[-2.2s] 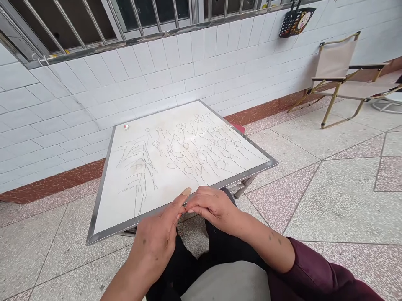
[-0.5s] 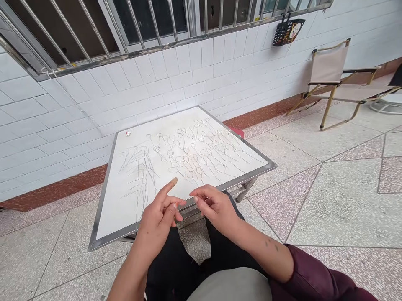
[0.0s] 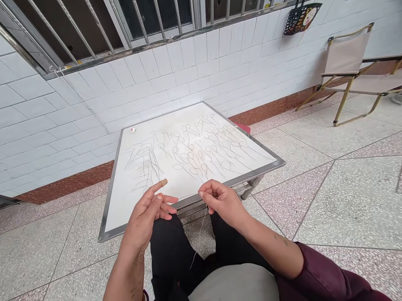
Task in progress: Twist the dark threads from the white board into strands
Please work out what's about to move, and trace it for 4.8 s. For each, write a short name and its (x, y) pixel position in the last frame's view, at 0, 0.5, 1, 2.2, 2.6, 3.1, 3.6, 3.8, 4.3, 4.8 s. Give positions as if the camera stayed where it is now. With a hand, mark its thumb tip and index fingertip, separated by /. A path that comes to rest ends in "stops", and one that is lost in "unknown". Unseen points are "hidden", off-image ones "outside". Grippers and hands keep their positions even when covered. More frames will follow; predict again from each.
thin dark thread strand: (205, 209) (191, 202) (193, 200) (195, 195) (192, 201) (191, 201) (194, 200) (193, 202) (189, 204) (187, 210)
left hand: (163, 191)/(165, 183) (188, 198)/(190, 184) (189, 198)/(191, 184) (194, 190)/(182, 175) (192, 192)/(184, 179) (190, 192)/(183, 180) (192, 193)/(180, 177) (192, 194)/(181, 178) (189, 194)/(177, 178) (187, 198)/(176, 182)
right hand: (200, 195)/(200, 196) (194, 203)/(193, 196) (198, 199)/(194, 201) (199, 197)/(196, 196) (197, 203)/(193, 206) (196, 205)/(190, 206) (197, 203)/(194, 202) (198, 204)/(194, 206) (193, 204)/(191, 210) (187, 214)/(188, 217)

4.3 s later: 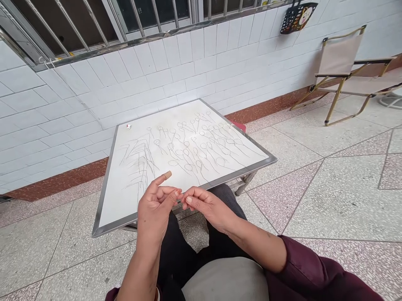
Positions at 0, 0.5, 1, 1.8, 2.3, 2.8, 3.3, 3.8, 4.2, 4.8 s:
thin dark thread strand: (181, 198) (179, 204) (179, 203) (181, 202) (179, 206) (178, 207) (176, 209) (176, 214) (174, 215) (173, 217)
left hand: (181, 188)/(170, 174) (179, 192)/(170, 177) (178, 193)/(170, 178) (144, 187)/(142, 176) (178, 198)/(175, 188) (174, 197)/(170, 185) (174, 197)/(164, 183) (168, 194)/(159, 182) (167, 194)/(158, 181) (162, 194)/(152, 182)
right hand: (185, 197)/(184, 204) (179, 208)/(181, 210) (178, 205)/(179, 213) (182, 206)/(180, 209) (179, 206)/(178, 210) (178, 207)/(176, 217) (175, 211)/(175, 216) (173, 213)/(174, 221) (172, 213)/(171, 222) (172, 220)/(171, 227)

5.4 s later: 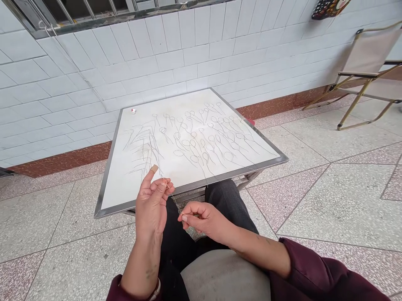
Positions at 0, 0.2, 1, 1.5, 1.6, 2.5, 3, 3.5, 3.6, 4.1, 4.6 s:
thin dark thread strand: (177, 207) (181, 207) (175, 211) (171, 210) (172, 209) (178, 213) (180, 197) (196, 206) (197, 200) (189, 186) (190, 187)
left hand: (168, 181)/(157, 167) (179, 185)/(170, 171) (163, 184)/(151, 171) (156, 183)/(144, 171) (160, 183)/(148, 172) (162, 190)/(151, 177) (176, 196)/(163, 174) (196, 200)/(182, 179) (194, 196)/(182, 177) (171, 189)/(167, 180) (168, 193)/(163, 178)
right hand: (180, 218)/(181, 222) (183, 212)/(184, 218) (182, 225)/(183, 229) (193, 206)/(189, 212) (187, 204)/(179, 214) (185, 222)/(180, 223) (202, 196)/(194, 195) (189, 185)/(184, 185) (190, 179)/(188, 181) (189, 181)/(183, 182) (190, 184)/(186, 186)

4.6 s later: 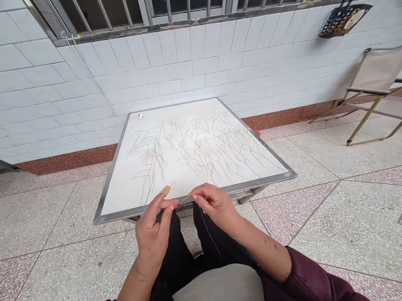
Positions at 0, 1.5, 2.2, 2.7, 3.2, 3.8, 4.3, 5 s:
thin dark thread strand: (195, 200) (197, 210) (188, 212) (190, 209) (189, 212) stops
left hand: (172, 206)/(168, 188) (184, 206)/(189, 189) (180, 203)/(184, 188) (156, 195)/(154, 183) (182, 202)/(177, 189) (177, 200)/(169, 187) (180, 202)/(172, 187) (185, 204)/(173, 187)
right hand: (195, 196)/(191, 199) (195, 200)/(192, 201) (187, 215)/(184, 215) (189, 208)/(187, 210) (187, 209)/(187, 213) (186, 215)/(183, 218) (184, 219)/(183, 215) (186, 217)/(186, 216)

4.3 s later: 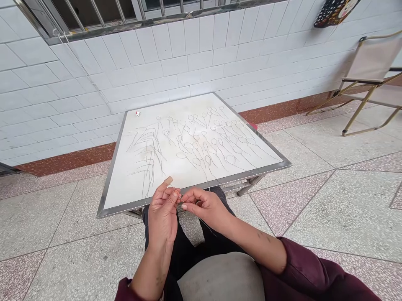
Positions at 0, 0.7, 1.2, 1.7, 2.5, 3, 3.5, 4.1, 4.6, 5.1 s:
right hand: (183, 207)/(182, 203) (184, 205)/(185, 204) (182, 207)/(183, 205) (181, 203)/(180, 207) (183, 205)/(184, 212) (181, 209)/(184, 213) (181, 208)/(185, 214) (183, 209)/(184, 212) (184, 206)/(186, 214) (184, 208)/(188, 213)

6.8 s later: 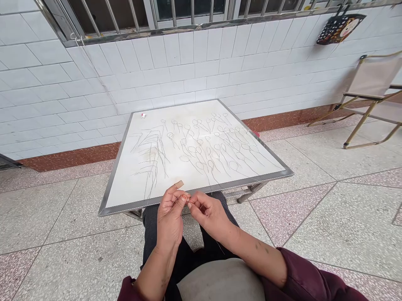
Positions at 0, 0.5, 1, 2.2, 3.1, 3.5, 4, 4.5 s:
thin dark thread strand: (189, 203) (188, 204) (188, 205) (187, 205) (151, 204) (142, 195) (133, 194) (127, 180)
left hand: (186, 195)/(181, 184) (184, 195)/(177, 183) (184, 196)/(177, 184) (187, 195)/(179, 181) (151, 214)/(144, 203) (136, 206)/(132, 198) (134, 206)/(129, 199) (126, 190)/(125, 182)
right hand: (189, 206)/(191, 211) (189, 206)/(189, 213) (188, 210)/(188, 213) (186, 206)/(188, 204) (146, 190)/(147, 188) (146, 189)/(147, 187) (174, 200)/(176, 201) (194, 205)/(195, 207)

